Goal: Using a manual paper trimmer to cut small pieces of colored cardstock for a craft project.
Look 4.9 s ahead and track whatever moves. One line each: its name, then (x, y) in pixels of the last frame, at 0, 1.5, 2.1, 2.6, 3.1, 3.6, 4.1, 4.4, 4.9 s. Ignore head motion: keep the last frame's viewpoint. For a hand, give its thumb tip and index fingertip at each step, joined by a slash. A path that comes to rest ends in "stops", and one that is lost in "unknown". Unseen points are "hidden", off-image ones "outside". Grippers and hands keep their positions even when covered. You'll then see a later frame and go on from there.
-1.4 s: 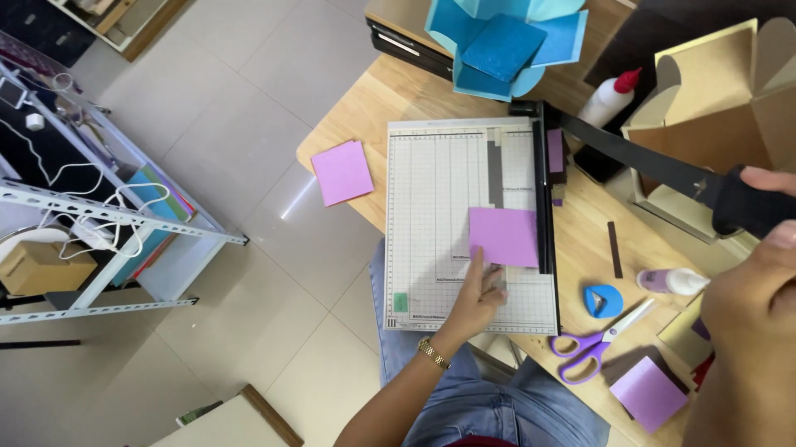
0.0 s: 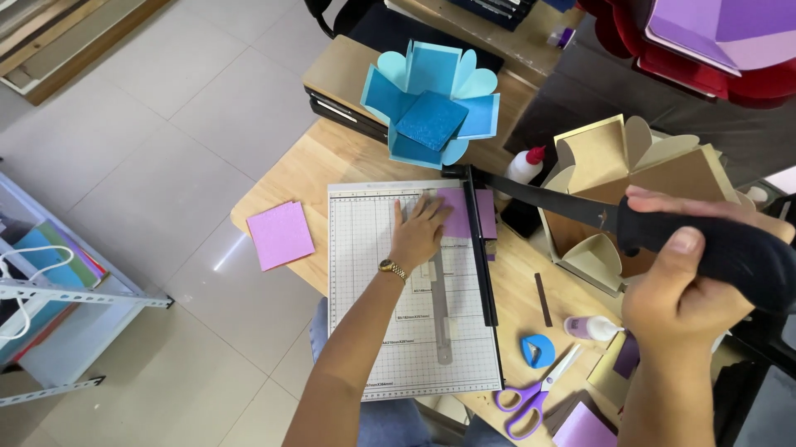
black paper trimmer blade arm: (628, 225) (537, 335) (613, 343) (639, 266) (636, 273) (634, 281) (627, 292) (616, 312) (528, 338)
purple cardstock square: (463, 212) (467, 210) (463, 213) (476, 228) (465, 211) stops
left hand: (443, 227)/(455, 210) (452, 228)/(450, 198) (452, 227)/(455, 200) (466, 251)/(464, 224) (449, 229)/(453, 206) (449, 222)/(451, 196) (450, 225)/(442, 184) (448, 223)/(449, 196) (450, 222)/(450, 195)
right hand: (689, 220)/(702, 210) (570, 437)/(559, 403) (643, 397)/(641, 366) (701, 265)/(675, 262) (694, 284)/(670, 274) (690, 293)/(666, 281) (684, 323)/(660, 301) (669, 358)/(647, 333) outside/(551, 420)

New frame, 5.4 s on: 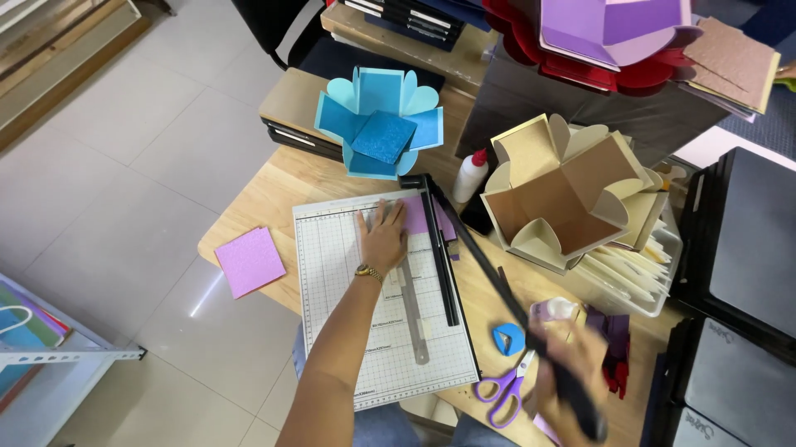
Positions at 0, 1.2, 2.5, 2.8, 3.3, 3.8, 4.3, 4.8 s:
black paper trimmer blade arm: (525, 323) (545, 217) stops
purple cardstock square: (415, 215) (494, 409) outside hidden hidden hidden hidden hidden
stack of small cardstock squares: (547, 427) (547, 427) outside (584, 421) (574, 411) (570, 407) (568, 391) (553, 440)
left hand: (405, 230)/(408, 204) (474, 396)/(490, 392) outside/(564, 418) (560, 411)/(589, 398) (543, 408)/(577, 395) (540, 398)/(573, 393) (579, 423)/(555, 361) (522, 444)/(559, 436)
right hand: (544, 366)/(553, 348) outside/(496, 402) outside (568, 434)/(600, 430) (560, 419)/(573, 404) (563, 421)/(587, 409) (554, 413)/(588, 402) outside/(557, 434)

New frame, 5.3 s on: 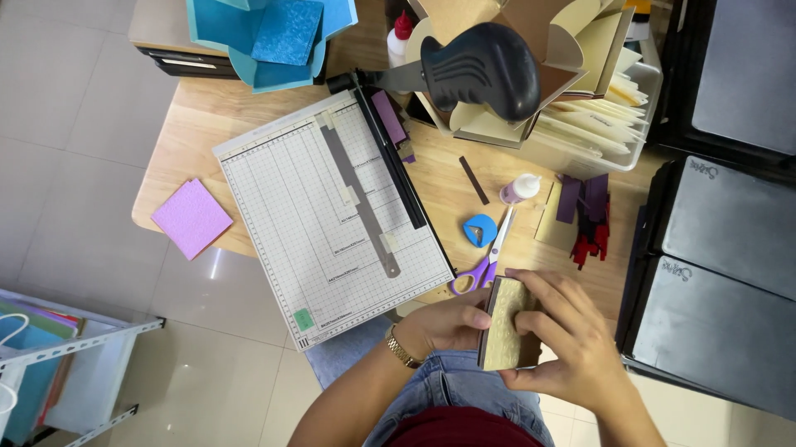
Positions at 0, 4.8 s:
black paper trimmer blade arm: (438, 73) outside
stack of small cardstock squares: (507, 324) (552, 287)
purple cardstock square: (192, 219) (363, 141)
left hand: (495, 324)/(523, 313) (352, 172)/(352, 137)
right hand: (492, 360)/(522, 330) outside

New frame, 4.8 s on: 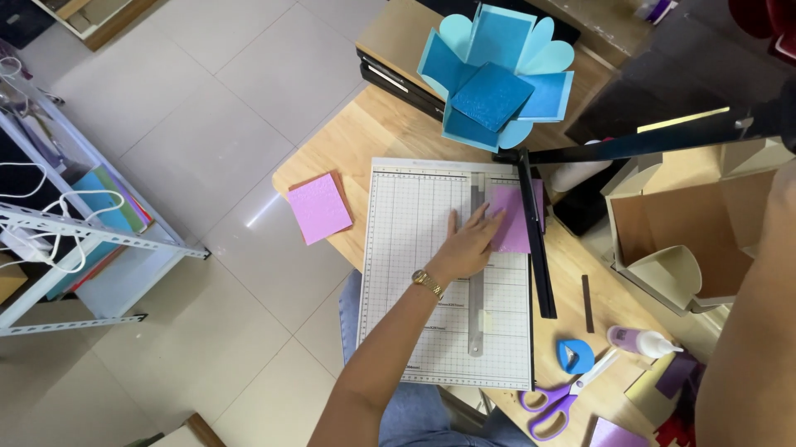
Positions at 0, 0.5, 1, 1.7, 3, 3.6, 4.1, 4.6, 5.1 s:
black paper trimmer blade arm: (709, 132) (730, 145) (743, 154) (775, 179) (544, 349) outside outside outside (763, 323)
purple cardstock square: (512, 220) (513, 208) (519, 208) (524, 201) (520, 206) (535, 212) (532, 206) (532, 197) (532, 196)
left hand: (492, 242)/(508, 213) (487, 230)/(494, 202) (500, 228)/(502, 191) (505, 225)/(506, 187) (502, 227)/(506, 189) (514, 246)/(519, 215) (500, 223)/(516, 197) (500, 209)/(514, 188) (507, 212)/(506, 177)

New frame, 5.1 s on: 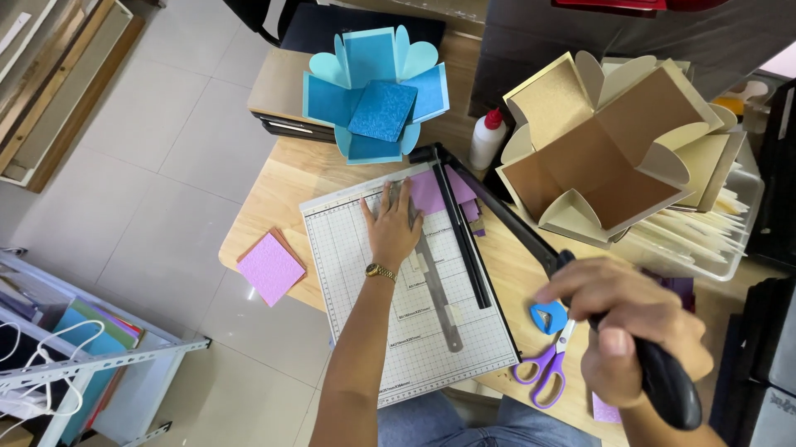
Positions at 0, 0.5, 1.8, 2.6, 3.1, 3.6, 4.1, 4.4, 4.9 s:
black paper trimmer blade arm: (560, 267) (555, 244) (552, 282) (507, 322) (555, 247) (558, 220) (547, 200) stops
purple cardstock square: (439, 189) (439, 190) (434, 193) (428, 195) (436, 214) (500, 309) (515, 359) (523, 376) (580, 384)
left hand: (423, 211)/(410, 181) (419, 212)/(416, 186) (414, 212)/(409, 190) (418, 213)/(410, 191) (423, 233)/(424, 209) (471, 319)/(477, 307) (487, 367)/(501, 342) (495, 373)/(492, 361) (522, 396)/(522, 379)
right hand: (621, 333)/(606, 327) (596, 283)/(591, 305) (596, 343)/(591, 350) (536, 418)/(538, 413) (593, 287)/(614, 265) (568, 284)/(602, 240) (527, 352)/(527, 329) (542, 366)/(536, 358) (557, 406)/(587, 384)

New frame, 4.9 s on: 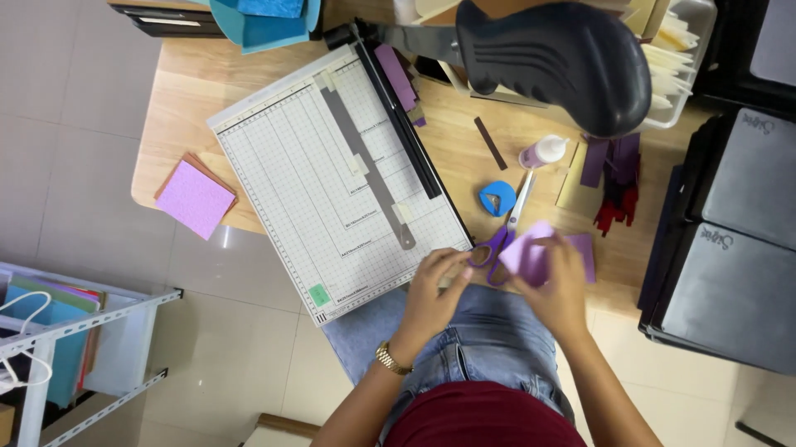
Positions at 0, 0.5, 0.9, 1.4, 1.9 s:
stack of small cardstock squares: (576, 258) (568, 255) (558, 252) (556, 259) hidden
purple cardstock square: (529, 253) (569, 256) (559, 251) (561, 256) hidden
purple cardstock square: (195, 199) (195, 199) (195, 199) (190, 198) (178, 214)
left hand: (470, 272)/(470, 257) (309, 250)/(304, 225) (246, 256)/(231, 242) (196, 220)/(191, 222) (185, 236)/(186, 240)
right hand: (508, 278)/(535, 251) (541, 262)/(579, 255) (529, 252)/(577, 233) (531, 254)/(558, 243) (513, 236)/(544, 204)

